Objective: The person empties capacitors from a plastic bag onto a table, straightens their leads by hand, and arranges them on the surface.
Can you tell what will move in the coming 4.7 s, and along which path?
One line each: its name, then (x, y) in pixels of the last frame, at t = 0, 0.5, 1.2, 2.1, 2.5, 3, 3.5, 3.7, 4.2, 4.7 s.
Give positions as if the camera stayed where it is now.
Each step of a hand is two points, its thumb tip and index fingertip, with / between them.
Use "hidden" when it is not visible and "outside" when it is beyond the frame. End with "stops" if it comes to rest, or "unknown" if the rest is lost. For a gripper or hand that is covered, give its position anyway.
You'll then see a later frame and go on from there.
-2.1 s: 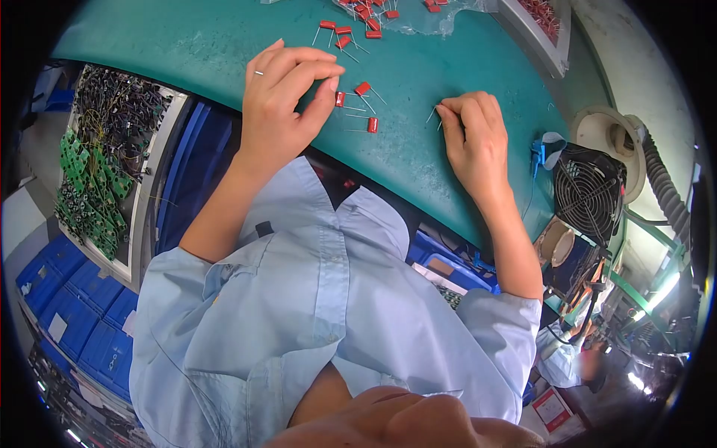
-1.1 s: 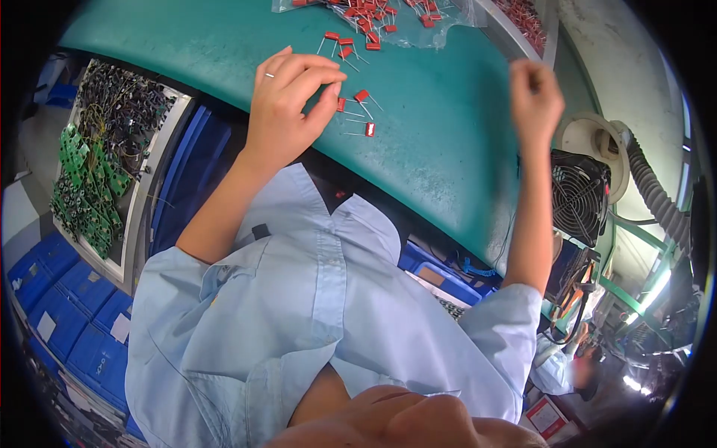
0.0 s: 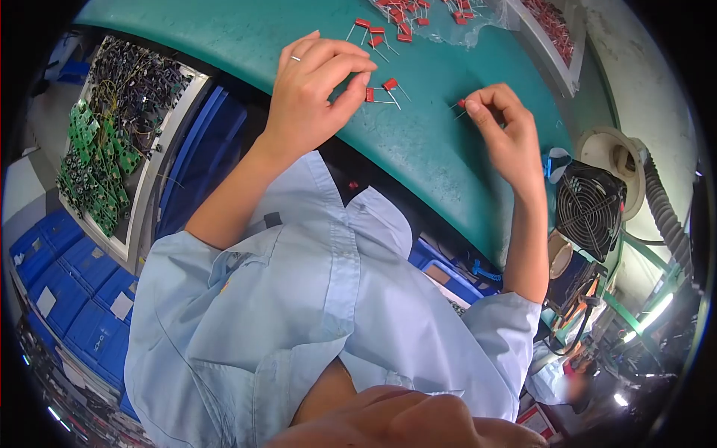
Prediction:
red capacitor: (390, 84) (390, 84) (390, 84) (400, 97) (453, 110) (448, 108) (447, 112) (446, 112) hidden hidden
right hand: (470, 106)/(470, 109) (466, 104)/(471, 104) (546, 54)/(551, 56) (409, 101)/(412, 92) (459, 112)/(463, 113) (453, 116)/(456, 109) (452, 117)/(457, 115) (452, 120)/(455, 116) (524, 65)/(524, 65) (405, 92)/(426, 88)

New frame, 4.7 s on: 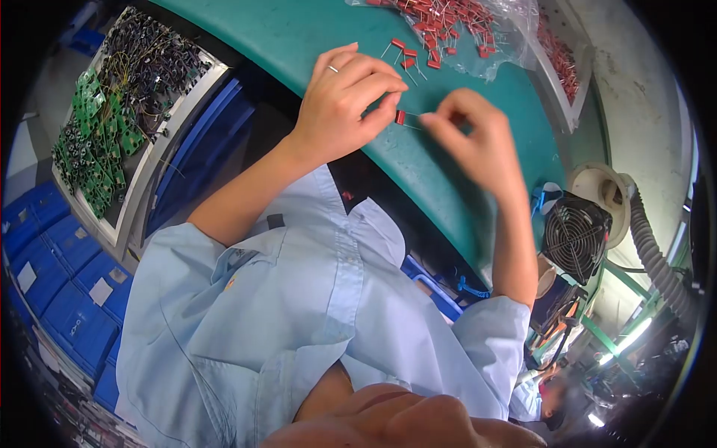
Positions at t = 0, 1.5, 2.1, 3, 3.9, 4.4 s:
red capacitor: (400, 116) (467, 135) hidden hidden hidden hidden
bunch of red capacitors: hidden hidden hidden hidden outside (453, 44)
left hand: (389, 93)/(398, 88) (393, 95)/(400, 91) (396, 99)/(403, 92) stops
right hand: (432, 117)/(450, 116) (471, 145)/(478, 144) (558, 89)/(564, 86) (550, 82)/(547, 80) (420, 14)/outside (469, 55)/(470, 36)

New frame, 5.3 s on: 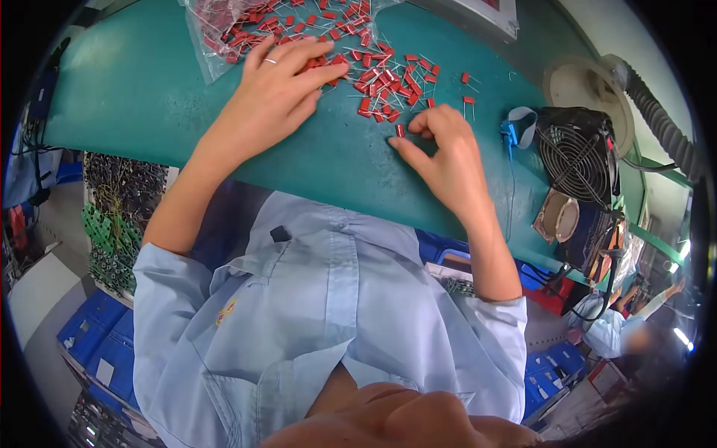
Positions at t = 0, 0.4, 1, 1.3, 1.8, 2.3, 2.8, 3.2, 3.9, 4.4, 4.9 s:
red capacitor: (399, 131) (423, 142) (406, 141) (406, 143) hidden hidden hidden hidden hidden hidden hidden
red capacitor: (468, 101) (468, 101) (468, 101) (468, 101) (468, 101) (468, 100) (432, 156) (409, 140) (402, 143) hidden hidden
left hand: (315, 92)/(345, 70) (339, 83)/(352, 68) (317, 116)/(326, 104) stops
right hand: (402, 143)/(419, 136) (430, 143)/(432, 140) (412, 148)/(420, 147) (411, 153)/(418, 154) outside (469, 103)/(473, 97) (430, 158)/(429, 155) (413, 139)/(421, 138) (411, 153)/(415, 152) outside (459, 77)/(477, 86)

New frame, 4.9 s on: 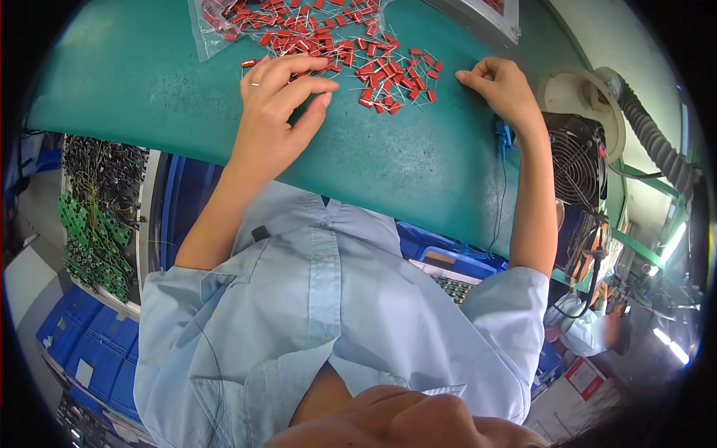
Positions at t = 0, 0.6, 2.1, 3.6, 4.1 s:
red capacitor: (462, 78) (422, 131) hidden hidden hidden
red capacitor: (438, 66) (438, 66) (437, 67) (407, 160) (432, 134)
left hand: (321, 97)/(328, 88) (317, 99)/(325, 88) (319, 99)/(327, 88) (406, 173)/(388, 167) (398, 176)/(392, 169)
right hand: (461, 76)/(477, 86) (426, 133)/(434, 135) (448, 69)/(445, 57) (403, 180)/(406, 176) (434, 141)/(432, 143)

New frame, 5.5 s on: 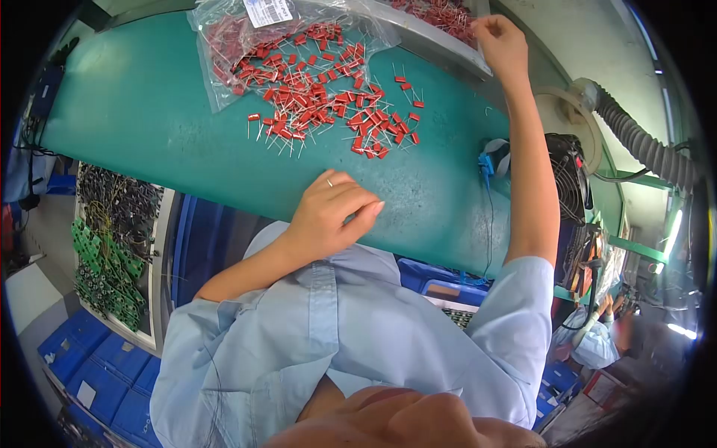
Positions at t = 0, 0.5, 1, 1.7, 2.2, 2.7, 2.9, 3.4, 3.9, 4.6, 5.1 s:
red capacitor: (418, 103) (418, 104) (422, 163) (396, 180) (397, 183) (400, 181) hidden hidden hidden hidden hidden
red capacitor: (406, 86) (406, 86) (406, 86) (406, 86) (406, 86) (406, 86) (406, 86) (399, 80) (419, 162) (405, 188) (401, 187)
left hand: (378, 207)/(372, 208) (380, 208)/(374, 209) (381, 208)/(376, 204) (387, 196)/(389, 184) (375, 184)/(379, 176) stops
right hand: (475, 26)/(476, 26) (424, 105)/(429, 99) (432, 166)/(432, 165) (406, 187)/(411, 183) (403, 192)/(407, 188) (408, 183)/(412, 178) (461, 67)/(466, 67) (405, 77)/(427, 77) (425, 155)/(422, 157) (412, 188)/(418, 186) (411, 196)/(413, 192)

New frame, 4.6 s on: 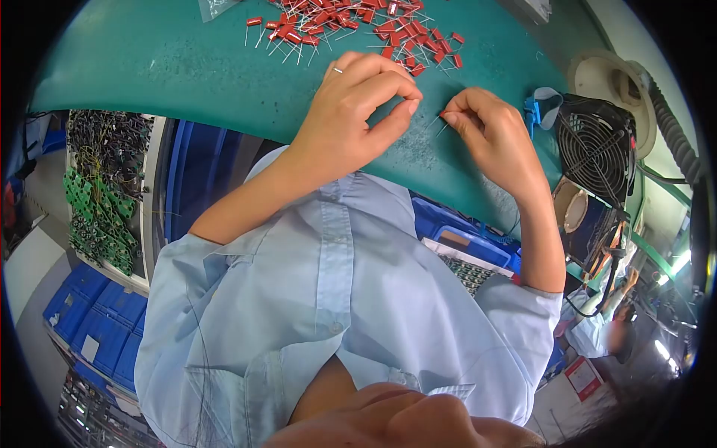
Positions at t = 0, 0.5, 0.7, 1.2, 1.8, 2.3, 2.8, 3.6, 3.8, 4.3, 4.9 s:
left hand: (406, 103)/(409, 97) (407, 103)/(410, 97) (407, 103)/(411, 97) (357, 414)/(401, 394) unknown
right hand: (451, 117)/(458, 115) (448, 126)/(452, 121) (448, 132)/(451, 125) outside (454, 10)/outside (447, 11)/outside (440, 9)/outside (440, 9)/outside (431, 10)/outside (434, 10)/outside (434, 8)/outside

